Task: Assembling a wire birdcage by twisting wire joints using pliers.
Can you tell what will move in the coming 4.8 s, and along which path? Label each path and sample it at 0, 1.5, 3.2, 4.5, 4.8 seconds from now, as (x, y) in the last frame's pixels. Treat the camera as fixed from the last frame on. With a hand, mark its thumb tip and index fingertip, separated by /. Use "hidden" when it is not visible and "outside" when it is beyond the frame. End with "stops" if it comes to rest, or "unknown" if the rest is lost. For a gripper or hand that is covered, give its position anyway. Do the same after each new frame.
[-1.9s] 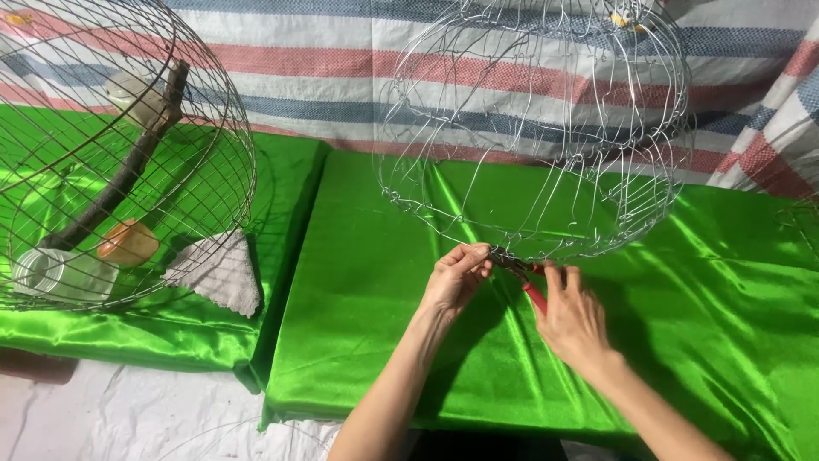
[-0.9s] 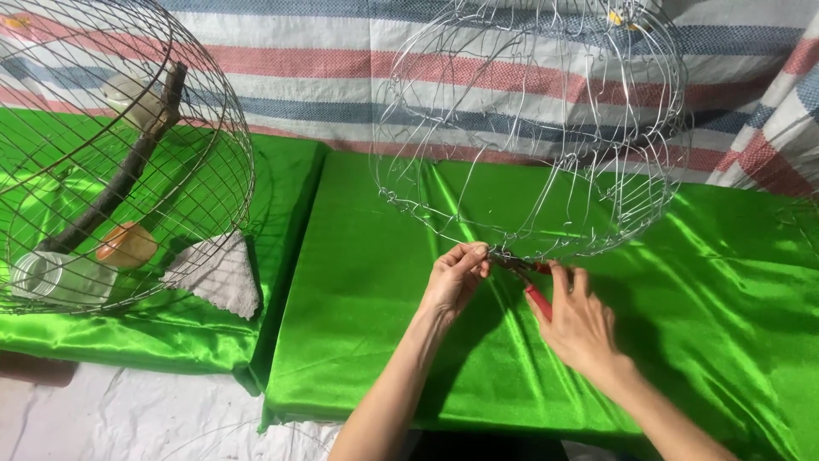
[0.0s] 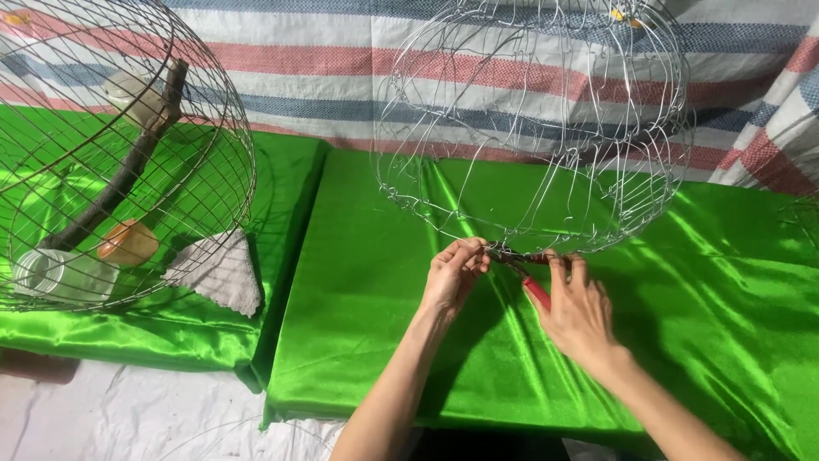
red-handled pliers: (523, 268) (527, 273) (549, 296) stops
right hand: (539, 295)/(557, 259) (536, 297)/(559, 266) outside (574, 195)/(568, 164) (565, 182)/(564, 168)

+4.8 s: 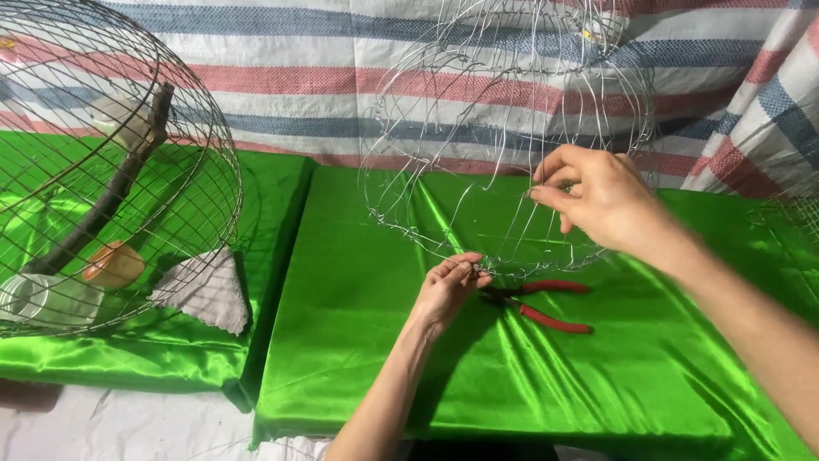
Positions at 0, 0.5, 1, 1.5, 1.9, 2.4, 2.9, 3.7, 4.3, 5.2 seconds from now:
right hand: (541, 193)/(540, 181) (528, 192)/(541, 176) (537, 186)/(556, 151) (539, 190)/(528, 182) (524, 198)/(522, 186) (510, 199)/(518, 192) (515, 202)/(521, 196) (503, 204)/(522, 175) (544, 344)/(551, 291) (562, 335)/(542, 285)

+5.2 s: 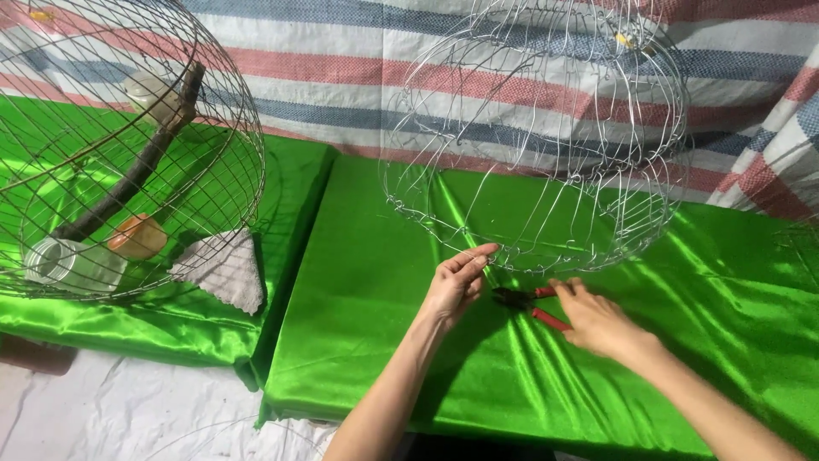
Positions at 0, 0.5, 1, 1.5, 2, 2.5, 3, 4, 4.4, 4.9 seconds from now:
red-handled pliers: (539, 305) (537, 299) (536, 290) (525, 286) (522, 283) (521, 282) (524, 283) (524, 291) (526, 290) (533, 294)
right hand: (572, 341)/(555, 289) (563, 318)/(557, 292) (542, 318)/(550, 287) (531, 313)/(549, 288) (531, 310)/(554, 283) (533, 314)/(553, 284) (538, 309)/(557, 281) stops

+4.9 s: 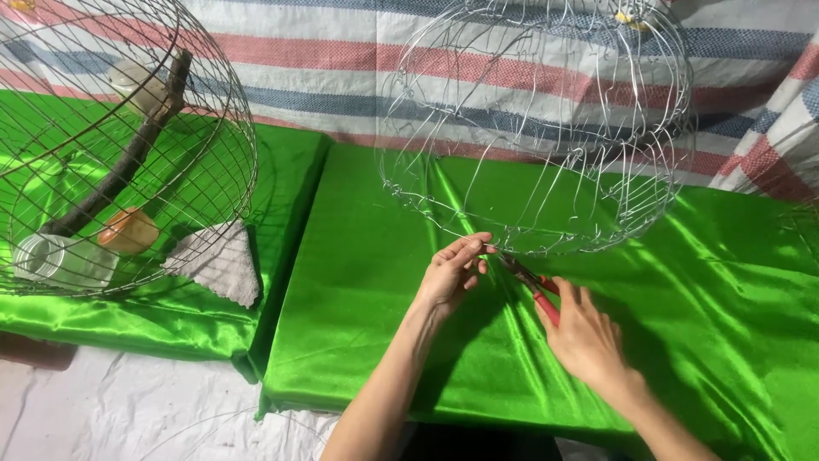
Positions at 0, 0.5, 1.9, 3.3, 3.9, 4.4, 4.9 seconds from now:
red-handled pliers: (535, 286) (523, 282) (523, 274) stops
right hand: (542, 305)/(557, 279) (521, 294)/(543, 271) (531, 294)/(545, 270) (534, 292)/(543, 271) (534, 292)/(543, 266) (533, 288)/(542, 267) (530, 286)/(540, 265)

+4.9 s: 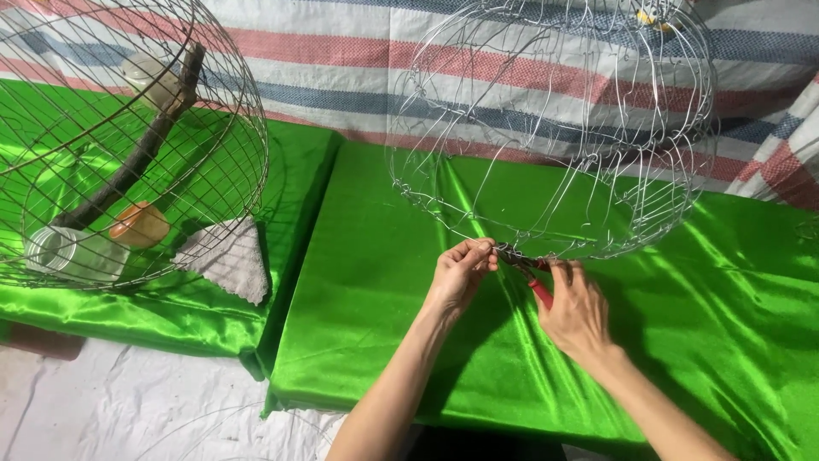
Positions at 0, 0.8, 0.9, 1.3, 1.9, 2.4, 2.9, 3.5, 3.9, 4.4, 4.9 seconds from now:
red-handled pliers: (532, 273) (536, 276) (536, 276) (537, 277) (536, 278) (537, 279) (533, 283) (542, 305) (542, 307) (584, 314) (609, 311)
right hand: (541, 290)/(552, 270) (542, 293)/(550, 274) (543, 297)/(551, 275) (545, 299)/(553, 273) (548, 304)/(555, 276) (546, 306)/(557, 272) (531, 303)/(549, 276) (543, 322)/(540, 319) (544, 325)/(540, 328) (584, 330)/(593, 321) (602, 325)/(628, 289)

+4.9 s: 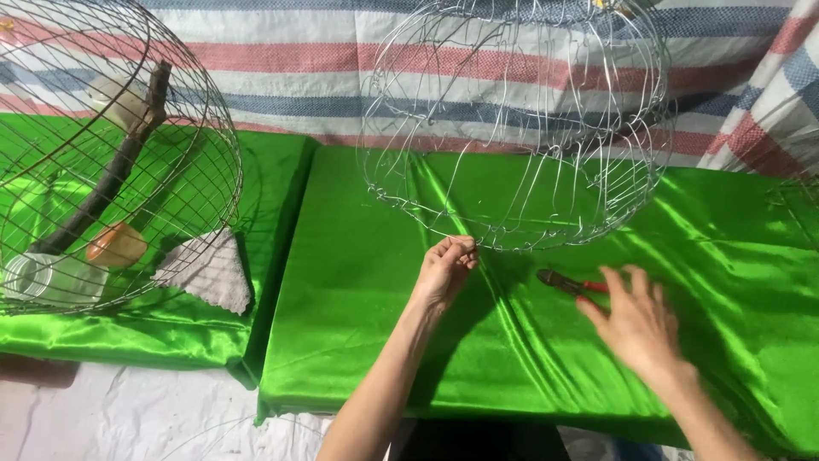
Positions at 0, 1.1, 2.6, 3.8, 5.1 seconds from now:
red-handled pliers: (582, 291) (610, 307) (610, 307) (610, 307) (586, 294)
right hand: (581, 306)/(604, 268) (495, 251)/(560, 232) (497, 253)/(557, 235) (521, 240)/(572, 196) (599, 326)/(608, 282)

